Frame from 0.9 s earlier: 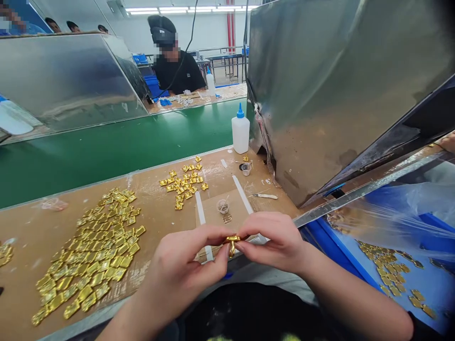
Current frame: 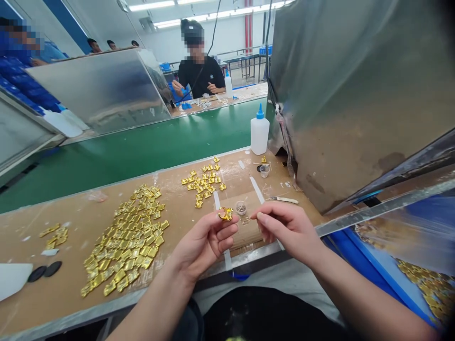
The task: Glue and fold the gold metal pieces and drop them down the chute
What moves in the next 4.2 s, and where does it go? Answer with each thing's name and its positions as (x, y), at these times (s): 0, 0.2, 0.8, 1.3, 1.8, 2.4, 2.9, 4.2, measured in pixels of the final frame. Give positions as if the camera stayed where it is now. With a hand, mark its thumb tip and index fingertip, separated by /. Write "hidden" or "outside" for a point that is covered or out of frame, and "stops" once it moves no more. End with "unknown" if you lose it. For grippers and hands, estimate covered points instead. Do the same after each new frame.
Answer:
gold rectangular metal piece: (226, 214) (201, 211) (158, 205) hidden hidden hidden hidden hidden
gold rectangular metal piece: hidden hidden hidden (156, 192) (224, 188) (233, 194) stops
thin wooden glue stick: hidden hidden (245, 203) (241, 204) (245, 199) (240, 188) stops
left hand: (228, 218)/(227, 217) (201, 211)/(200, 211) (163, 194)/(162, 197) (162, 193)/(157, 195) (230, 189)/(231, 184) (240, 197)/(238, 191) stops
right hand: (258, 215)/(254, 223) (264, 200)/(261, 209) (244, 196)/(258, 205) (241, 202)/(251, 207) (247, 192)/(258, 195) (242, 182)/(253, 193) (242, 183)/(251, 193) (245, 184)/(255, 193)

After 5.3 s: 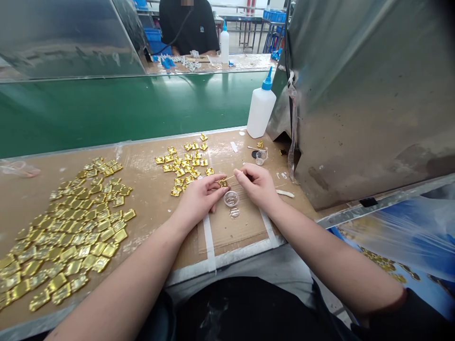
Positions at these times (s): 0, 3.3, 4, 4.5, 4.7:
gold rectangular metal piece: (223, 183) hidden (275, 239) (259, 232) (258, 234)
thin wooden glue stick: (231, 177) (342, 210) hidden hidden hidden
gold metal ring: hidden (381, 224) (286, 206) (285, 214) (287, 227)
right hand: (235, 171)/(246, 185) (412, 234)/(352, 228) (321, 208)/(277, 210) (319, 228)/(276, 208) (318, 267)/(279, 226)

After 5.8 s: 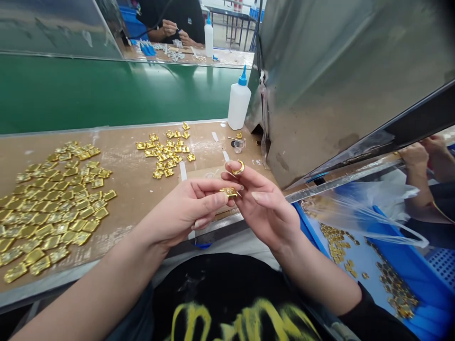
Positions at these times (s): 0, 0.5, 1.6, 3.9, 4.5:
gold rectangular metal piece: (229, 192) (226, 189) (224, 195) (238, 200) (235, 205)
thin wooden glue stick: (237, 193) (235, 195) (242, 170) hidden hidden
gold metal ring: (239, 168) (236, 165) (251, 179) (268, 175) (236, 194)
left hand: (235, 196)/(240, 190) (234, 192)/(239, 188) (235, 203)/(235, 191) (253, 212)/(245, 200) (242, 212)/(247, 205)
right hand: (250, 197)/(236, 168) (248, 197)/(230, 164) (251, 179)/(253, 187) (270, 204)/(249, 183) (237, 219)/(229, 196)

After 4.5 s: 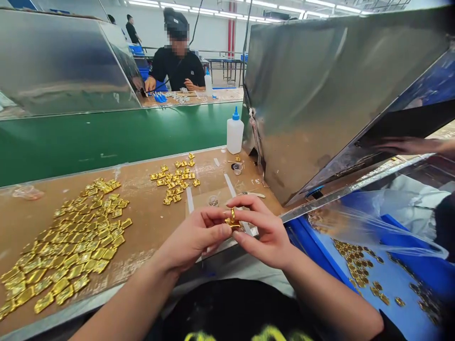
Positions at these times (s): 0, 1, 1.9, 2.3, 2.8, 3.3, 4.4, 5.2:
gold rectangular metal piece: (232, 224) (233, 229) (222, 226) (196, 208) hidden hidden (219, 215) (220, 218)
gold metal ring: (232, 214) (235, 221) (215, 216) (201, 196) (203, 197) (213, 202) (229, 195) (229, 198)
left hand: (237, 229)/(244, 223) (237, 231)/(239, 234) (222, 224)/(226, 230) (200, 197)/(207, 198) (198, 196)/(213, 195) (208, 201)/(223, 197) (223, 220)/(224, 209) (223, 224)/(224, 212)
right hand: (236, 236)/(226, 215) (234, 231)/(227, 226) (226, 222)/(223, 221) (225, 217)/(228, 201) (199, 222)/(199, 218) (209, 219)/(214, 223) (237, 195)/(228, 197) (238, 202)/(227, 202)

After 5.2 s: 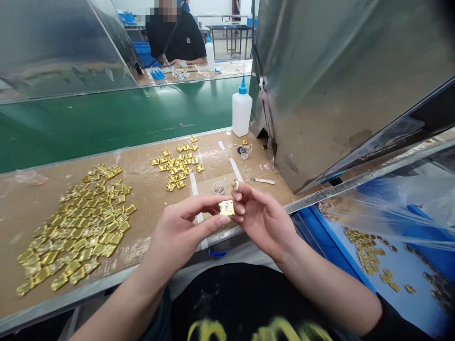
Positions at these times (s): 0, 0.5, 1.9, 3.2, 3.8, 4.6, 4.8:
gold rectangular metal piece: (227, 208) (225, 208) (230, 208) (198, 224) hidden hidden hidden
gold metal ring: (236, 185) (233, 183) (241, 177) (240, 191) (249, 179) (261, 165) (263, 163)
left hand: (230, 215)/(231, 201) (229, 217)/(232, 200) (214, 195)/(214, 215) (210, 204)/(198, 212) (108, 186)/(116, 174) (126, 192)/(118, 200) (134, 186)/(132, 188)
right hand: (248, 190)/(233, 189) (238, 200)/(232, 186) (234, 200)/(239, 180) (243, 194)/(241, 200) (250, 180)/(251, 190) (280, 167)/(255, 161) (290, 168)/(256, 160)

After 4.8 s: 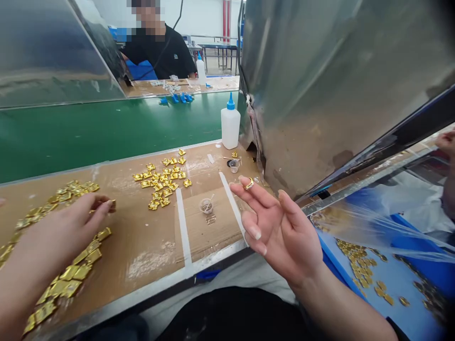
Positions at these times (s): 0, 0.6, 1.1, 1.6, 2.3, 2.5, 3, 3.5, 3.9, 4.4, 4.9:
gold rectangular metal piece: (112, 206) (181, 187) (190, 190) stops
thin wooden glue stick: hidden hidden (214, 195) (210, 200) (208, 202) (205, 205) (205, 202) (197, 184) (195, 187) (196, 187) (204, 202)
gold metal ring: (250, 184) (239, 183) hidden hidden (217, 193) (214, 196) (212, 192) (213, 173) (210, 177) (211, 178) (210, 194)
left hand: (111, 208)/(109, 210) (189, 192)/(188, 181) (195, 195)/(195, 186) (195, 194)/(195, 186) (197, 197)/(199, 188) (197, 197)/(198, 188) (198, 197)/(198, 189) (198, 197)/(198, 190) (199, 198)/(199, 190) (199, 198)/(198, 190) (198, 197)/(193, 195)
right hand: (277, 189)/(243, 181) (261, 187)/(235, 182) (219, 182)/(225, 190) (227, 175)/(232, 187) (207, 200)/(210, 202) (205, 202)/(211, 205) (209, 199)/(218, 201) (200, 175)/(212, 183) (198, 180)/(209, 188) (201, 181)/(211, 188) (206, 199)/(216, 199)

